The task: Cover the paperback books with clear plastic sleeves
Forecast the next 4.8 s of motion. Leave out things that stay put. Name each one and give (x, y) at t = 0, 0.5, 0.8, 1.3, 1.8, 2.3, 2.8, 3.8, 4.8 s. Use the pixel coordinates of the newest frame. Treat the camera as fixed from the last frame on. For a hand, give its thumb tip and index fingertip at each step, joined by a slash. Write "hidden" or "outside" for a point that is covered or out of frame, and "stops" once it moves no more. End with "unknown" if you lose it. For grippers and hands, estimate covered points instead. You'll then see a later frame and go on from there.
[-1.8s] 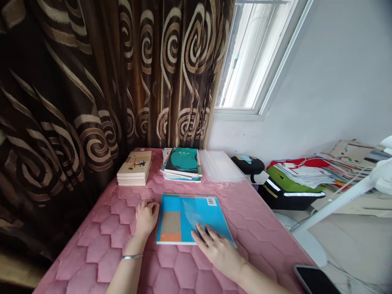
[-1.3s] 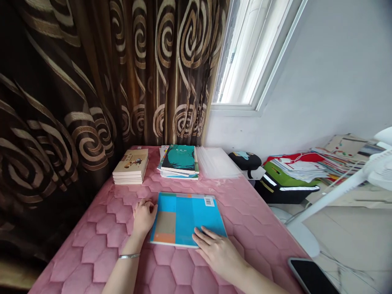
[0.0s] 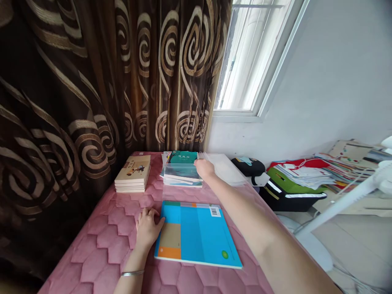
clear plastic book sleeve: (186, 180) (191, 186) (191, 186) (191, 186) (191, 186) (191, 186) (192, 186) stops
left hand: (160, 218)/(158, 217) (160, 218)/(158, 217) (160, 219)/(160, 216) (180, 261)/(181, 243) (168, 216)/(164, 222) (165, 210)/(164, 215) (169, 186)/(167, 184) (169, 203)/(166, 192) (168, 201)/(161, 192)
right hand: (196, 164)/(194, 166) (191, 243)/(187, 230) (193, 261)/(188, 245) (195, 249)/(190, 249) (187, 220)/(182, 212) (175, 228)/(171, 216) (177, 228)/(171, 216) (178, 224)/(170, 212) (213, 201)/(222, 192)

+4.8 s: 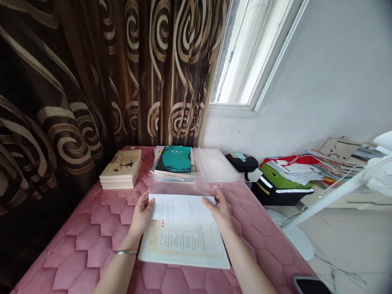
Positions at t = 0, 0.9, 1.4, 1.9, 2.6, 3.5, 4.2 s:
right hand: (204, 198)/(214, 189) (206, 197)/(207, 191) (210, 196)/(215, 200) (211, 196)/(212, 202) (211, 196)/(212, 201) (211, 196)/(210, 201) (212, 197)/(212, 198)

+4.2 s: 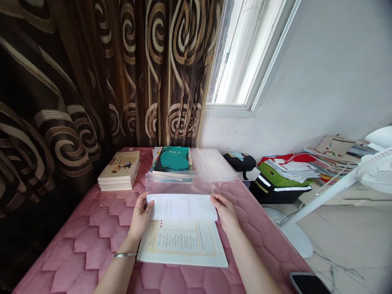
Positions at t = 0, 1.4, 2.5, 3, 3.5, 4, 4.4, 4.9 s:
left hand: (154, 200)/(150, 194) (154, 200)/(151, 193) (153, 200)/(151, 196) (154, 199)/(152, 198) (154, 199)/(153, 202) stops
right hand: (210, 197)/(209, 197) (209, 198)/(210, 205) (207, 199)/(208, 206) (209, 199)/(209, 206) (208, 200)/(210, 207) (211, 200)/(212, 201) (209, 198)/(209, 206) (211, 199)/(209, 205)

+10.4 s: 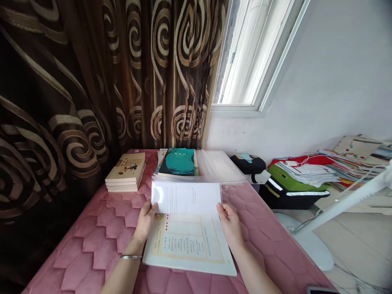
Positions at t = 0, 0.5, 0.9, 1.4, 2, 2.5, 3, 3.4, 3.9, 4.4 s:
left hand: (158, 202)/(157, 207) (158, 202)/(158, 206) (158, 201)/(158, 205) (157, 201)/(157, 206) (157, 201)/(157, 207) (157, 201)/(156, 206) (157, 201)/(155, 207) (157, 201)/(155, 207) (158, 201)/(157, 205) (176, 233)/(175, 219)
right hand: (217, 204)/(217, 212) (218, 204)/(219, 215) (218, 205)/(218, 214) (217, 206)/(217, 210) (218, 205)/(217, 210) (219, 205)/(217, 208) (220, 205)/(217, 207) (218, 204)/(217, 209) (215, 204)/(214, 203) (217, 205)/(214, 205)

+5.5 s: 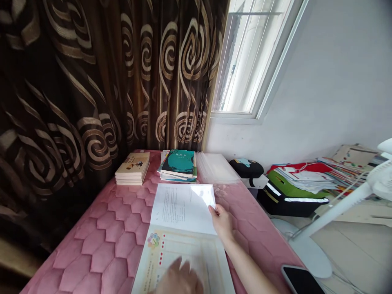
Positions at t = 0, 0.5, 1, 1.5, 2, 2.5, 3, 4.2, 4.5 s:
left hand: (192, 287)/(203, 277) (189, 232)/(187, 214) (169, 226)/(168, 211) (187, 204)/(184, 192) (183, 206)/(184, 192) (165, 195)/(161, 187) (188, 204)/(184, 191) (174, 226)/(175, 214) (175, 226)/(174, 213)
right hand: (211, 205)/(210, 211) (210, 205)/(213, 198) (195, 222)/(197, 210) (196, 222)/(196, 210) (174, 196)/(177, 189) (196, 199)/(203, 192) (194, 199)/(200, 193) unknown

